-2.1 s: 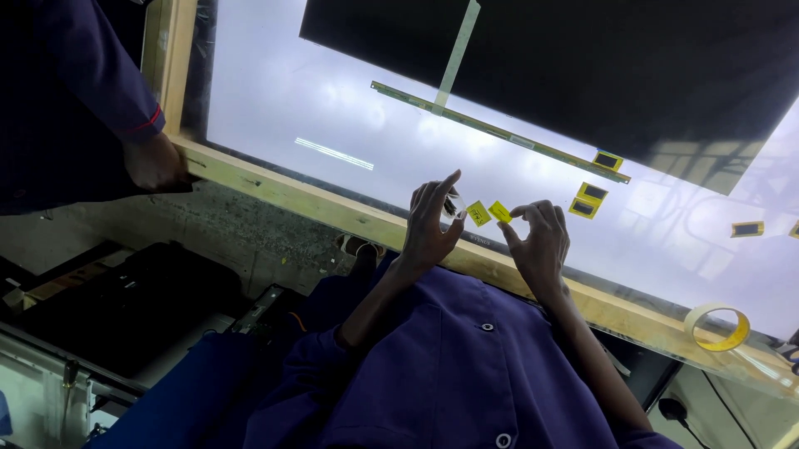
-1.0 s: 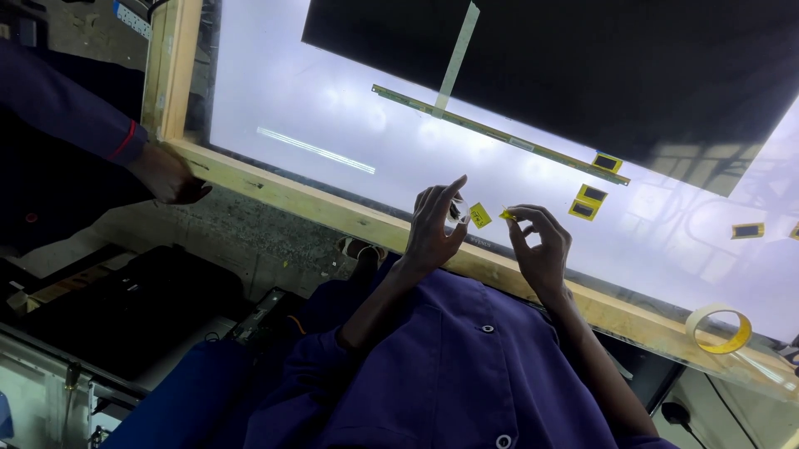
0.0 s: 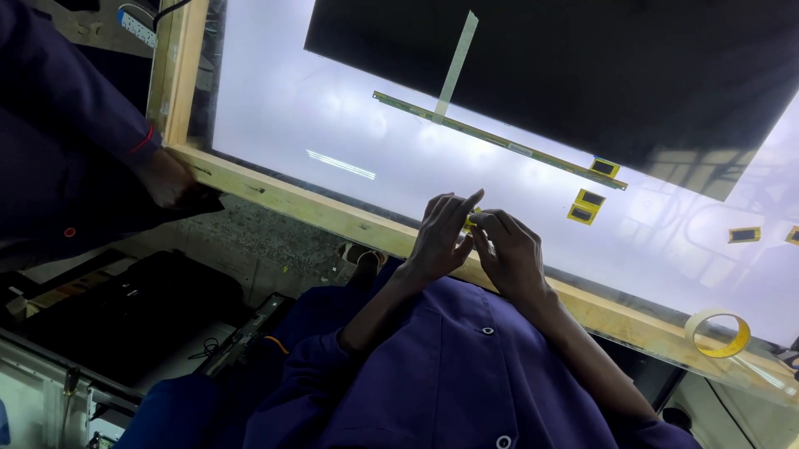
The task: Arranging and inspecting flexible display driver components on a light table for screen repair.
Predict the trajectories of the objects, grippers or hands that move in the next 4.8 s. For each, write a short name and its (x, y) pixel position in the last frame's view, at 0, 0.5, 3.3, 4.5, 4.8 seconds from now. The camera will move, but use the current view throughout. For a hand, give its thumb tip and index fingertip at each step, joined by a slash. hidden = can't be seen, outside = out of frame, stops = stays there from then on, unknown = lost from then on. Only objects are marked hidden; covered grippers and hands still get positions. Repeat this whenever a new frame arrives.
small clear plastic bag: (467, 227) (462, 219) hidden (555, 302) (541, 276)
left hand: (468, 233)/(483, 192) (464, 224)/(471, 186) (535, 305)/(532, 257) (563, 337)/(592, 235) (568, 297)/(580, 265)
right hand: (475, 227)/(471, 220) (501, 216)/(499, 211) (532, 270)/(531, 261) (588, 296)/(583, 288) (579, 299)/(579, 281)

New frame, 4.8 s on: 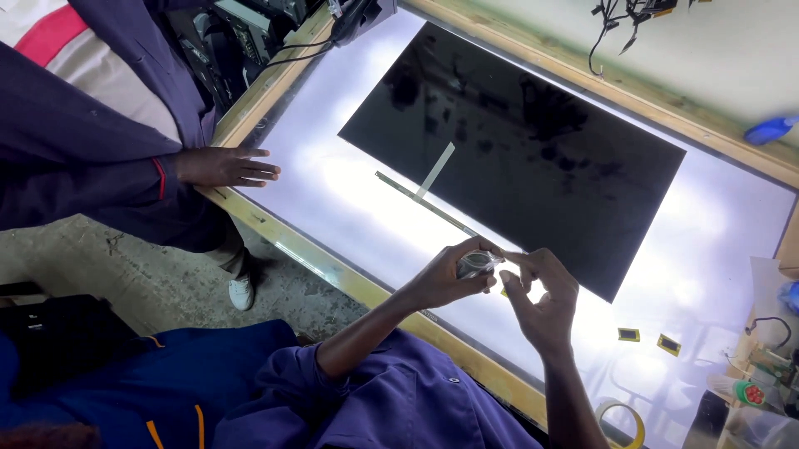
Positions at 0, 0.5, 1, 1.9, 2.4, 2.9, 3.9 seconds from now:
small clear plastic bag: (477, 264) (476, 263) (477, 263) (475, 262) (474, 268) (479, 255) (490, 199)
left hand: (493, 281)/(502, 259) (492, 279)/(499, 261) (494, 281)/(501, 263) (494, 278)/(501, 256) (492, 282)/(501, 258) (484, 263)/(485, 250) (489, 188)/(489, 189)
right hand: (499, 272)/(499, 255) (492, 268)/(490, 257) (498, 264)/(493, 260) (500, 264)/(501, 245) (487, 279)/(477, 264) (498, 264)/(497, 258) (504, 201)/(506, 206)

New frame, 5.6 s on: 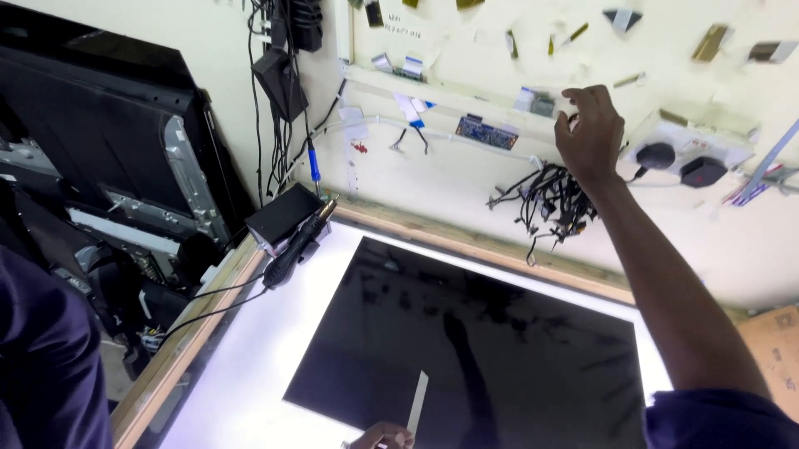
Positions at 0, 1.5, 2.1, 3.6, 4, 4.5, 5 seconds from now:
left hand: outside/(414, 446) outside outside outside outside outside outside
right hand: (568, 119)/(564, 101) outside outside outside outside outside outside

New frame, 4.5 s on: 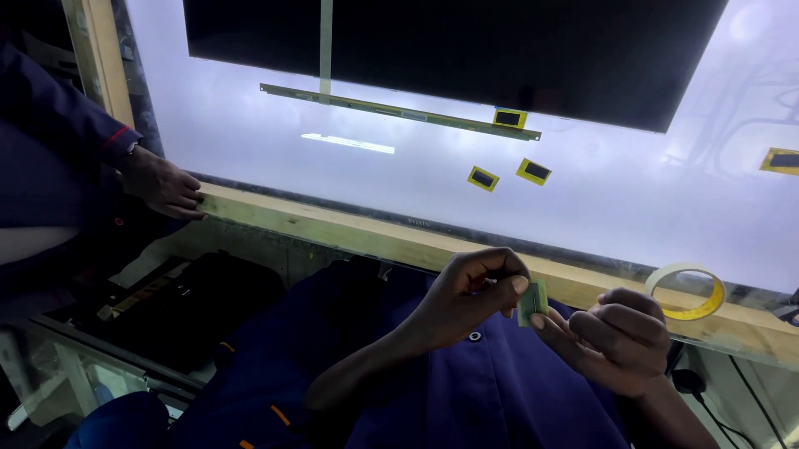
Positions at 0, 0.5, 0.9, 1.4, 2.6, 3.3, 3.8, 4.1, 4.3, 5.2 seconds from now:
yellow driver chip with black center: (532, 302) (469, 275) (400, 229) (305, 185) hidden hidden hidden hidden hidden hidden
yellow driver chip with black center: (783, 160) (783, 160) (783, 160) (783, 160) (742, 160) (687, 207) (692, 200) (688, 205) (672, 201) (430, 202)
left hand: (527, 280)/(524, 297) (459, 260)/(457, 284) (379, 230)/(387, 240) (304, 208)/(302, 196) (366, 211)/(355, 192) (396, 211)/(390, 192) (420, 212)/(417, 194) (425, 215)/(422, 196) (436, 215)/(438, 200) (408, 207)/(416, 212)
right hand: (545, 298)/(540, 318) (488, 272)/(486, 286) (435, 264)/(423, 250) (695, 177)/(699, 162) (762, 165)/(786, 149) (712, 199)/(728, 195) (678, 209)/(708, 199) (680, 206)/(696, 202) (673, 202)/(675, 199) (441, 215)/(444, 207)

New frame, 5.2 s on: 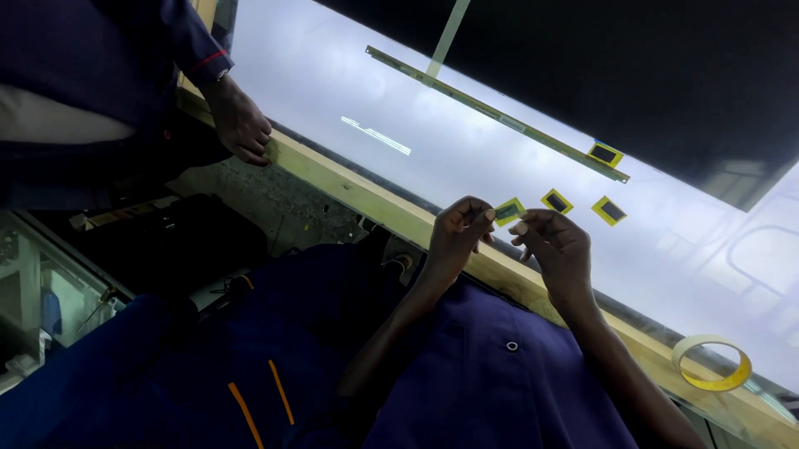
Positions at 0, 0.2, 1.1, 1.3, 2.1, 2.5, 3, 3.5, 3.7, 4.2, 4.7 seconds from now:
yellow driver chip with black center: (557, 202) (557, 202) (521, 189) (444, 161) (424, 146) (398, 129) stops
yellow driver chip with black center: (609, 211) (609, 211) (609, 211) (609, 211) (597, 211) (462, 166) stops
yellow driver chip with black center: (508, 212) (428, 166) (378, 134) (375, 123) (372, 117) (372, 117) (372, 117) (378, 125) (378, 126) (388, 141) (388, 141)
left hand: (488, 211)/(492, 217) (419, 173)/(419, 177) (397, 161)/(390, 134) (396, 151)/(384, 122) (418, 179)/(424, 146) (400, 174)/(403, 151) (391, 173)/(402, 167) (373, 151)/(376, 119) (363, 151)/(370, 124) (359, 165)/(365, 175) (361, 165)/(365, 177)
right hand: (519, 228)/(521, 221) (533, 222)/(534, 210) (493, 225)/(511, 190) (427, 204)/(439, 162) (552, 233)/(597, 199) (456, 200)/(473, 160) unknown

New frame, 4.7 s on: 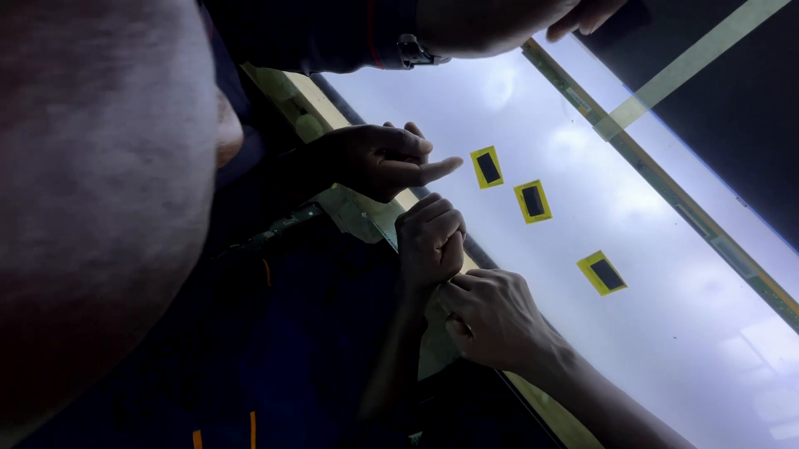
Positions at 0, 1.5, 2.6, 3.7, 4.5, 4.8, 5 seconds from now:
yellow driver chip with black center: (602, 273) (602, 273) (602, 273) (602, 273) (602, 273) (560, 210) (574, 212)
left hand: (449, 222)/(449, 243) (462, 241)/(463, 258) (463, 242)/(464, 261) (453, 256)/(470, 281) (461, 259)/(467, 278) (462, 264)/(463, 283) (461, 263)/(460, 281)
right hand: (461, 311)/(468, 319) (437, 349)/(463, 352) (442, 351)/(467, 351) (458, 356)/(473, 351) (528, 308)/(509, 304) (551, 256)/(584, 218) (567, 258)/(579, 241)

